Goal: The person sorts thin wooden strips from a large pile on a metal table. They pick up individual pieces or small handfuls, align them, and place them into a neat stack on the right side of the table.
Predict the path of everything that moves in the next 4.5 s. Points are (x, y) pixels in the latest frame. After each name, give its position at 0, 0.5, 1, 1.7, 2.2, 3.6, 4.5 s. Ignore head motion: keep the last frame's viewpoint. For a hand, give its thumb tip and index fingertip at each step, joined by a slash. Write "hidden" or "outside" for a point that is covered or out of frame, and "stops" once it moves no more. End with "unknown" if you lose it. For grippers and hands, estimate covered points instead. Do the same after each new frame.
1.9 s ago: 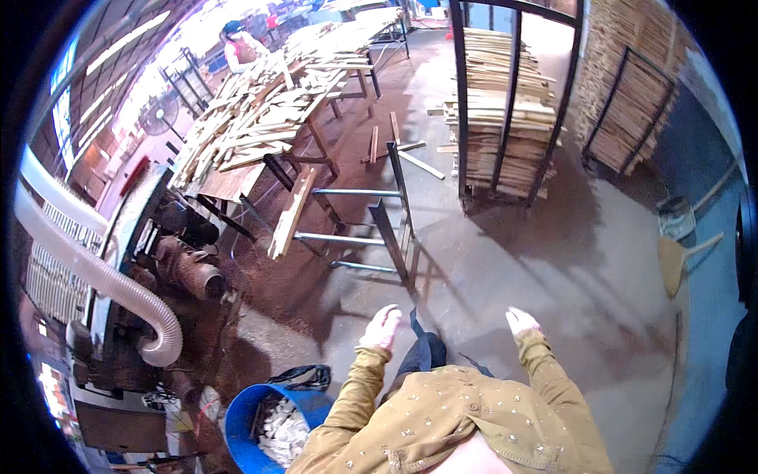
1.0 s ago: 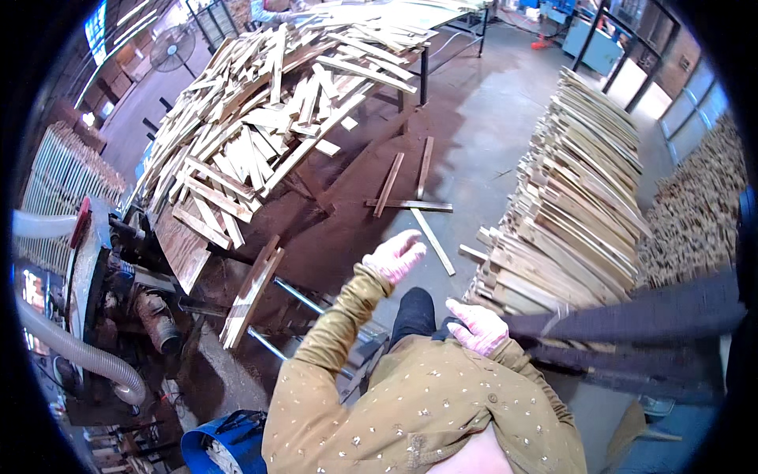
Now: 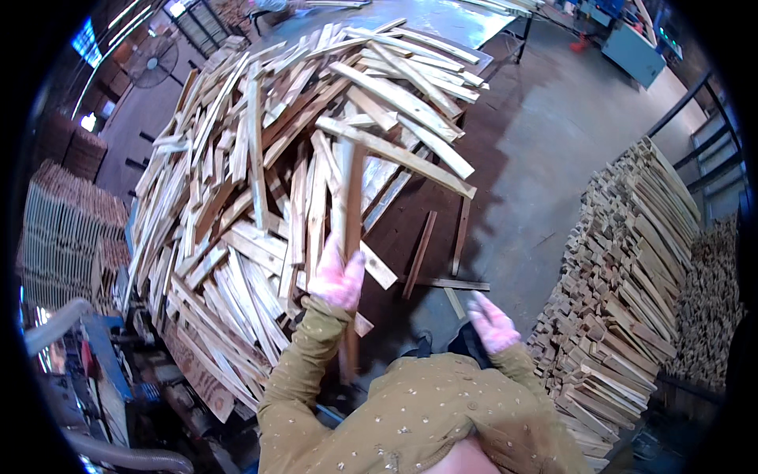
handful of wooden strips: (349, 255) (488, 121) (461, 41) (433, 38) (451, 32) hidden hidden
knotted wooden strip: hidden hidden (348, 51) (348, 51) (348, 51) (430, 32) (430, 17)
left hand: (361, 254)/(350, 231) (467, 110)/(450, 107) (415, 91)/(386, 92) (412, 63)/(403, 73) (410, 36)/(390, 34) (399, 16)/(416, 18) (410, 13)/(422, 19)
right hand: (470, 317)/(475, 294) (511, 192)/(521, 162) (486, 75)/(484, 59) (452, 41)/(440, 52) (481, 42)/(466, 44) (477, 32)/(465, 35) (473, 25)/(461, 31)

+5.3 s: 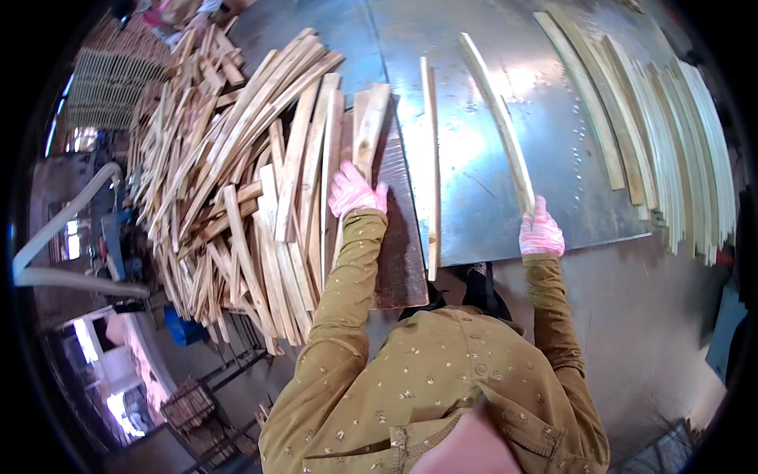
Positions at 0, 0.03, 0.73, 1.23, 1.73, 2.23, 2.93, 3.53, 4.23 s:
thin pale wooden strip: (503, 122) (497, 122) (495, 137) stops
tan wooden strip: (368, 148) (361, 150) (366, 174) (380, 174) (373, 182) (432, 166) (372, 183) hidden hidden
pale wooden strip: hidden hidden (353, 198) (336, 210) (346, 204) (358, 186) (344, 194) (340, 206) hidden
large bundle of wooden strips: hidden hidden hidden hidden hidden hidden hidden (383, 190) (343, 223)
left hand: (385, 184)/(347, 159) (376, 195)/(340, 170) (337, 166)/(353, 175) (339, 185)/(337, 189) (331, 193)/(325, 187) (369, 252)/(345, 233) (383, 256)/(345, 239) (304, 226)/(271, 216) (294, 272)/(270, 267)
right hand: (518, 218)/(533, 201) (518, 218)/(534, 197) (395, 263)/(399, 229) (402, 254)/(413, 224) (401, 243)/(408, 214) (442, 232)/(455, 207) (391, 262)/(393, 245) (376, 239)/(406, 196) (350, 268)/(374, 222)

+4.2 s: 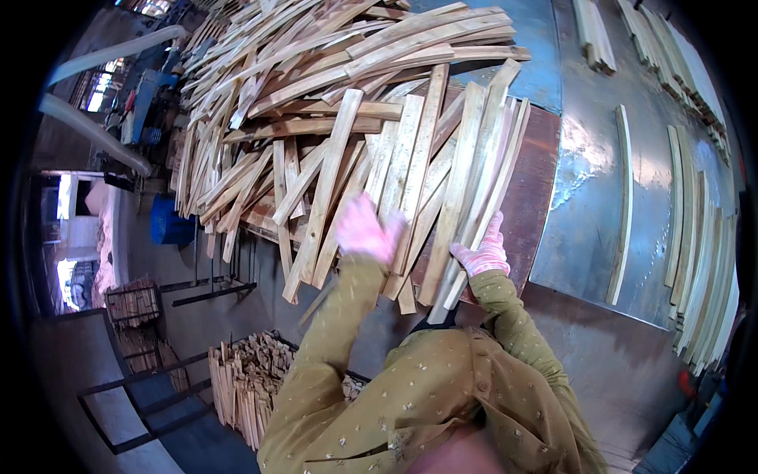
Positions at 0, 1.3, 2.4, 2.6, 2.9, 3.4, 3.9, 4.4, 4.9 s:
large bundle of wooden strips: (477, 196) (453, 215) (473, 254) (488, 298) (496, 287) (324, 348) outside outside hidden
left hand: (402, 216)/(366, 196) (412, 228)/(396, 218) (458, 228)/(432, 212) (462, 311)/(460, 294) (474, 345)/(479, 326) (360, 409)/(365, 402) outside outside (311, 424)/(301, 424)
right hand: (461, 243)/(507, 212) (490, 235)/(505, 226) (491, 241)/(497, 217) (512, 319)/(515, 292) (525, 347)/(521, 332) (424, 376)/(417, 349) outside/(330, 466) (351, 463)/(335, 462) (340, 379)/(334, 363)

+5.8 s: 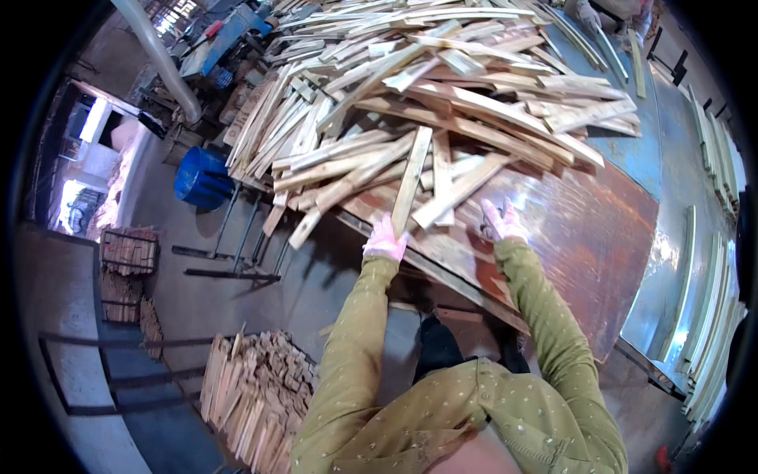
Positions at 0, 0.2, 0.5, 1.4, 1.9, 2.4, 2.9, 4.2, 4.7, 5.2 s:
bundle of wooden strips: (361, 175) (371, 167) (379, 170) (409, 218) (436, 256) (454, 289) (463, 303) (480, 306) (423, 386) (440, 433)
left hand: (400, 236)/(378, 211) (378, 189)/(365, 160) (373, 148)/(357, 138) (375, 211)/(361, 195) (421, 276)/(422, 269) (421, 306)/(437, 302) (432, 295)/(446, 290) (453, 297)/(471, 290) (409, 396)/(418, 379) (449, 419)/(459, 399)
right hand: (480, 207)/(498, 204) (463, 183)/(478, 188) (444, 226)/(459, 227) (405, 226)/(405, 229) (438, 285)/(438, 277) (467, 322)/(484, 305) (500, 340)/(514, 313) (485, 333)/(504, 295) (419, 423)/(451, 384) (443, 448)/(466, 424)

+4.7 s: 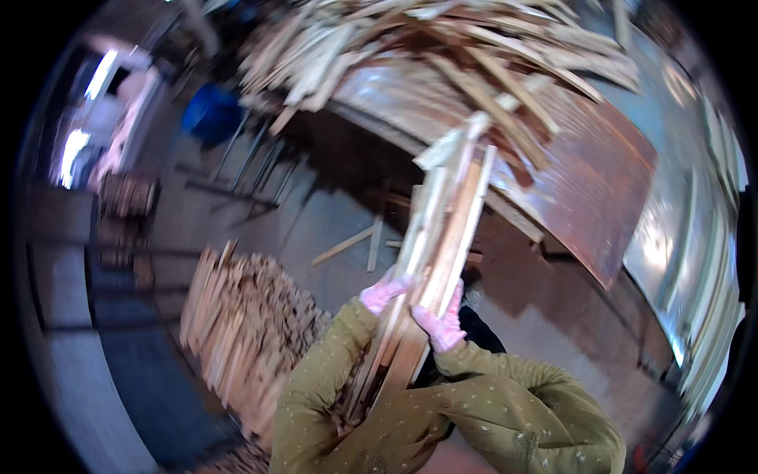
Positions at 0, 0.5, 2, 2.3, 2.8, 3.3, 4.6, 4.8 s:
bundle of wooden strips: (424, 273) (437, 335) (718, 179) (681, 154) (288, 353) outside hidden hidden
flat whitish wooden strip: hidden hidden (516, 149) (516, 149) hidden hidden (518, 157) (495, 149)
pair of brownish wooden strips: (497, 101) (497, 101) (497, 101) (497, 101) hidden hidden (506, 81) (509, 115)
left hand: (408, 280)/(418, 268) (451, 311)/(462, 294) (676, 236)/(669, 146) (670, 231)/(638, 141) (327, 382)/(316, 364) outside (496, 222)/(495, 220) (455, 218)/(473, 223)
right hand: (416, 315)/(453, 278) (441, 349)/(468, 325) (641, 223)/(644, 216) (636, 213)/(639, 201) (362, 368)/(347, 359) (354, 472)/(329, 460) (525, 129)/(548, 106) (515, 152)/(538, 136)

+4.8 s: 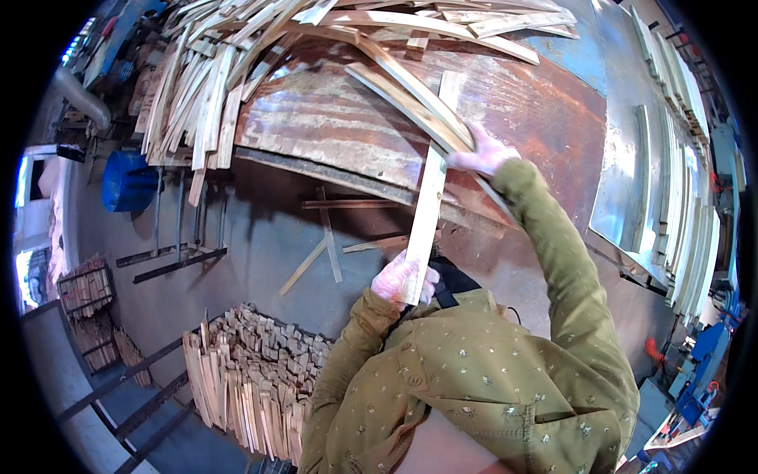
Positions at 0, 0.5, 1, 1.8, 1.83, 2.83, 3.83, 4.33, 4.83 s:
thin pale wooden strip: (644, 178) (644, 178) (644, 178) (644, 178) (644, 178) (644, 178) (556, 124) (530, 97) (530, 97)
flat whitish wooden strip: (432, 190) (434, 221) (480, 226) (292, 187) (261, 216) hidden hidden hidden hidden
pair of brownish wooden strips: (432, 118) (531, 272) (491, 235) (297, 181) (264, 209) hidden hidden hidden hidden
light wooden strip: hidden hidden hidden hidden hidden (562, 40) (561, 19) (542, 15) (562, 84)
long tan wooden strip: hidden hidden hidden hidden hidden (462, 32) (462, 32) (462, 32) (445, 49)
left hand: (410, 262)/(429, 256) (441, 276)/(448, 267) (461, 266)/(467, 256) (397, 274)/(351, 251) (381, 283)/(334, 269) (359, 256)/(343, 238) (484, 51)/(467, 16) (488, 101)/(486, 106) (401, 43)/(397, 40)
right hand: (451, 162)/(469, 126) (561, 284)/(508, 261) (457, 255)/(463, 238) (371, 223)/(371, 176) (367, 220)/(364, 176) (478, 255)/(488, 229) (537, 173)/(546, 169) (502, 124)/(514, 125) (530, 128)/(563, 134)

